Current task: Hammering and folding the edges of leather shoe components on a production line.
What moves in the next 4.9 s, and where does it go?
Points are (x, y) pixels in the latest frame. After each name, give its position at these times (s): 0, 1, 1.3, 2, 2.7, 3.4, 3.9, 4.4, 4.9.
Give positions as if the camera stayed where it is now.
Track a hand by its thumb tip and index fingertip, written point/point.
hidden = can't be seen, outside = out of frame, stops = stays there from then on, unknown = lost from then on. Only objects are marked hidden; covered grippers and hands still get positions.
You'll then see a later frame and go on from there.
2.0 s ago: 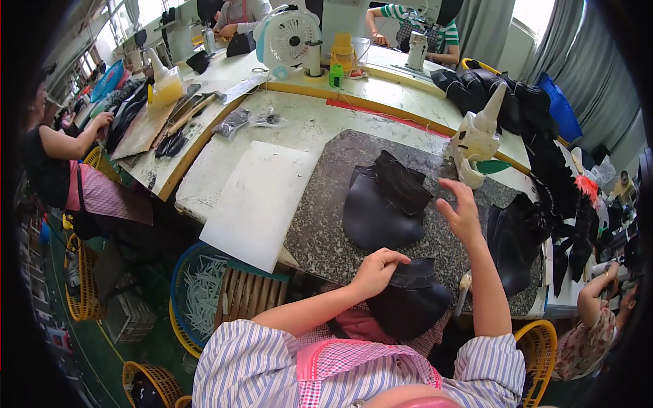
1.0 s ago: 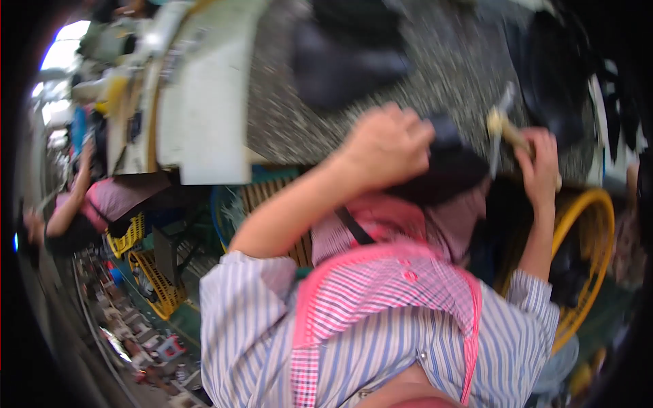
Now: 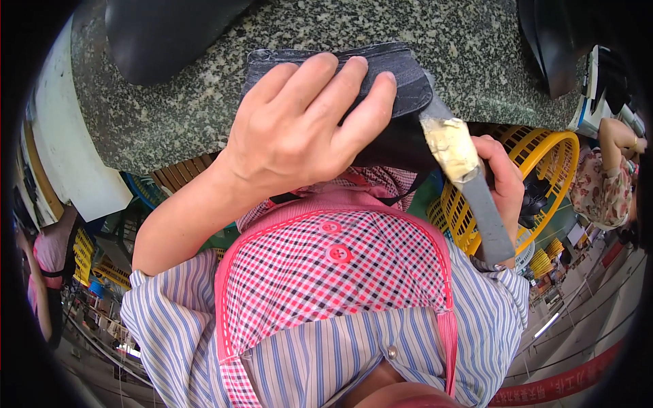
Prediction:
hammer with taped metal head and wooden handle: (452, 149) (465, 119) (465, 117) (457, 112) (477, 123) (481, 111) (518, 130) (406, 106) (466, 125)
black leather shoe upper with flap: (393, 117) (383, 105) (383, 101) (389, 113) (386, 104) (378, 87) (392, 92) (378, 73) (384, 88)
left hand: (348, 107)/(383, 79) (360, 69)/(374, 47) (361, 64)/(373, 43) (364, 76)/(372, 63) (346, 82)/(363, 65) (339, 67)/(346, 56) (354, 60)/(371, 55) (341, 77)/(380, 13) (350, 75)/(370, 48)
right hand: (457, 177)/(460, 145) (457, 162)/(463, 134) (453, 159)/(461, 138) (472, 143)/(475, 126) (469, 156)/(482, 148) (474, 141)/(480, 133) (500, 161)/(509, 149) (421, 142)/(435, 131) (448, 146)/(449, 127)

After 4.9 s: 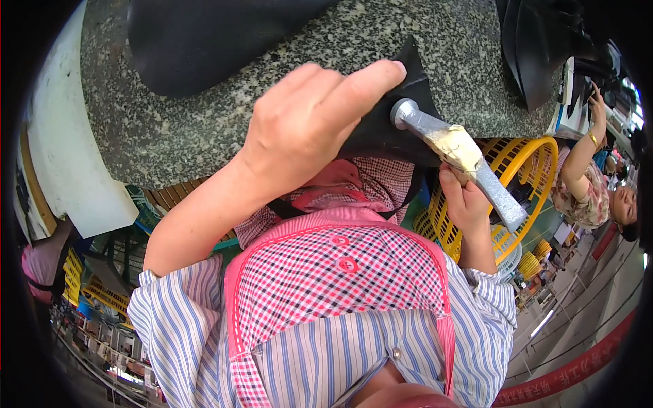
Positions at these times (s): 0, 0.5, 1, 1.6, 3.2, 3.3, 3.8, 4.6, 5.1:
hammer with taped metal head and wooden handle: (456, 150) (498, 136) (442, 146) (452, 156) (437, 154) (440, 156) (479, 160) (425, 154) (424, 144)
black leather shoe upper with flap: (386, 122) (406, 113) (392, 114) (383, 123) (375, 132) (370, 132) (372, 115) (365, 135) (363, 117)
left hand: (353, 109)/(374, 85) (363, 110)/(376, 96) (362, 112)/(375, 98) (328, 133)/(350, 107) (326, 149)/(334, 131) (326, 134)/(341, 117) (330, 114)/(344, 99) (310, 145)/(330, 121) (315, 111)/(329, 91)
right hand: (439, 170)/(441, 153) (468, 162)/(481, 149) (453, 167)/(464, 167) (440, 179)/(453, 167) (433, 180)/(446, 169) (433, 181)/(446, 170) (447, 168)/(460, 145) (430, 172)/(447, 164) (438, 169)/(454, 157)

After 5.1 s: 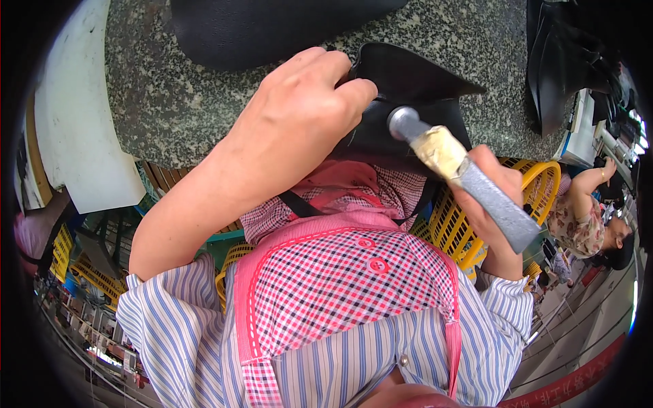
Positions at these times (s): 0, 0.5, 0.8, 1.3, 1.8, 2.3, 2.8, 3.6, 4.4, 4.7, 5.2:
hammer with taped metal head and wooden handle: (442, 154) (436, 114) (441, 124) (457, 133) (431, 113) (508, 120) (548, 97) (432, 91) (514, 116) (504, 114) (535, 137)
black leather shoe upper with flap: (393, 120) (391, 124) (392, 125) (395, 122) (392, 118) (394, 121) (398, 120) (403, 118) (414, 118) (411, 119) (415, 149)
left hand: (346, 108)/(364, 91) (352, 105)/(365, 90) (354, 90)/(358, 79) (355, 81)/(350, 74) (349, 111)/(350, 89) (349, 112)/(344, 84) unknown
right hand: (452, 178)/(468, 168) (451, 145)/(464, 142) (448, 148)/(459, 143) (448, 146)/(462, 138) (444, 140)/(458, 141) (446, 143)/(478, 133) (472, 127)/(476, 105) (456, 138)/(478, 120) (497, 127)/(514, 127) (490, 124)/(508, 120) (421, 147)/(440, 102)

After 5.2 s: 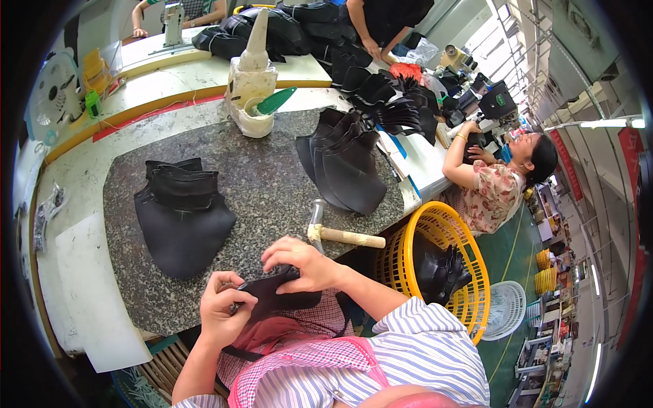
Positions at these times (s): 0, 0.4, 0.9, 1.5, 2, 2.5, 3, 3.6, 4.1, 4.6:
black leather shoe upper with flap: (273, 293) (292, 295) (348, 175) (351, 187) (356, 191) (352, 184) (339, 247) (271, 278) (269, 268) (282, 279)
left hand: (247, 308)/(251, 301) (253, 296)/(231, 256) (233, 251)/(232, 235) (235, 259)/(239, 252) (237, 260)/(240, 252) unknown
right hand: (281, 290)/(269, 263) (293, 276)/(289, 267) (398, 160)/(394, 151) (407, 172)/(398, 164) (411, 175)/(398, 167) (410, 170)/(396, 161) (400, 201)/(361, 201) (285, 254)/(278, 212) (290, 259)/(277, 236) (292, 259)/(286, 252)

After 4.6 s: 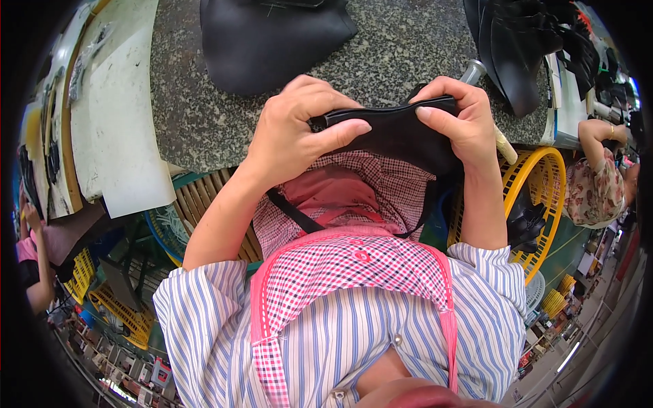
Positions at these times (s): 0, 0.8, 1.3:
black leather shoe upper with flap: (393, 135) (380, 137) (378, 136)
left hand: (361, 134)/(358, 106) (349, 114)/(358, 114) (339, 111)/(347, 113)

